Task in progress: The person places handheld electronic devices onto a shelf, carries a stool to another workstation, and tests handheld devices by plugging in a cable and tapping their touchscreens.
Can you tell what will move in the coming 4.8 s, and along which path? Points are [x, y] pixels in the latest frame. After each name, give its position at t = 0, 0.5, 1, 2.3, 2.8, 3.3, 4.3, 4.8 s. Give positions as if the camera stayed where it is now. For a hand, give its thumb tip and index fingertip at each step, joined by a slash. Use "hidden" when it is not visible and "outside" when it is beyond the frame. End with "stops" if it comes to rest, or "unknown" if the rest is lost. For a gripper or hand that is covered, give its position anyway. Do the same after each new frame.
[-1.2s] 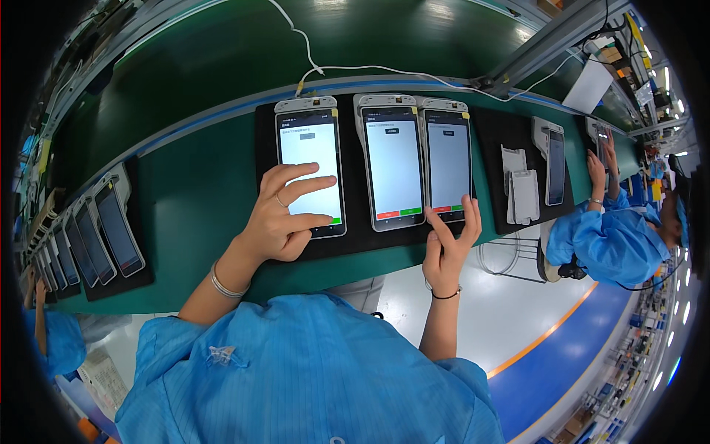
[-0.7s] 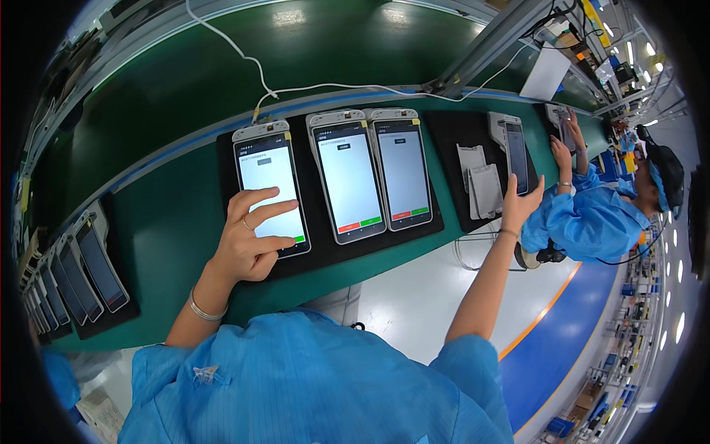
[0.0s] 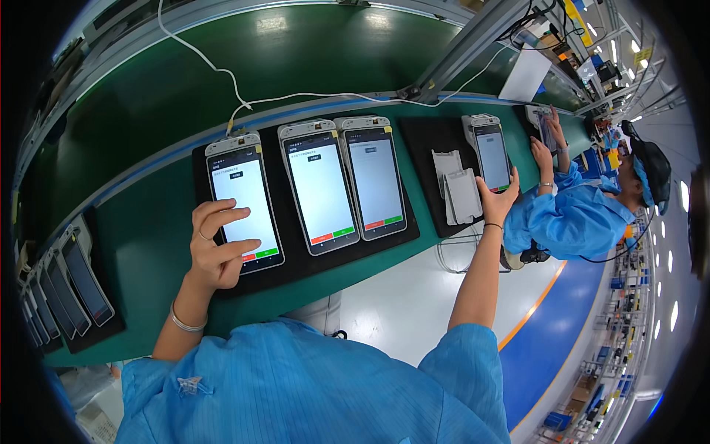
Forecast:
left hand: [234, 251]/[253, 246] [232, 251]/[251, 244] [229, 250]/[248, 243] [221, 238]/[237, 227] [219, 237]/[234, 227] [218, 237]/[234, 227] [236, 250]/[255, 243] [249, 261]/[262, 259]
right hand: [479, 179]/[515, 169] [503, 186]/[511, 174] [505, 189]/[511, 175] [495, 179]/[510, 161] [500, 185]/[506, 162] [502, 182]/[507, 161] [513, 177]/[520, 170] [368, 251]/[356, 235]

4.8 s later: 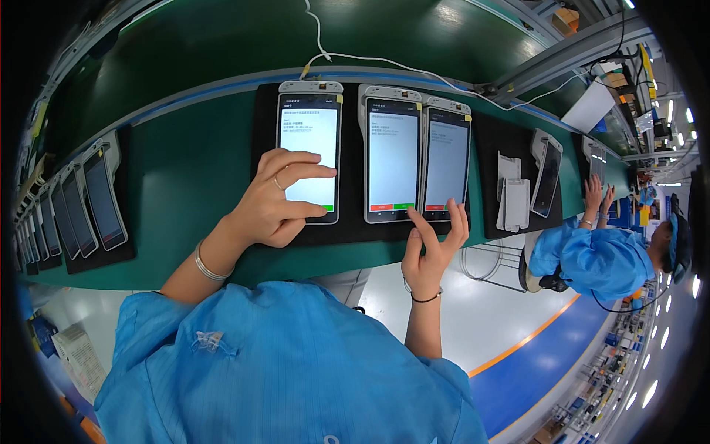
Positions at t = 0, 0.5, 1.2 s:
left hand: [299, 212]/[314, 213] [282, 202]/[304, 195] [243, 166]/[241, 144]
right hand: [420, 232]/[412, 213] [431, 232]/[426, 212] [465, 227]/[479, 211]

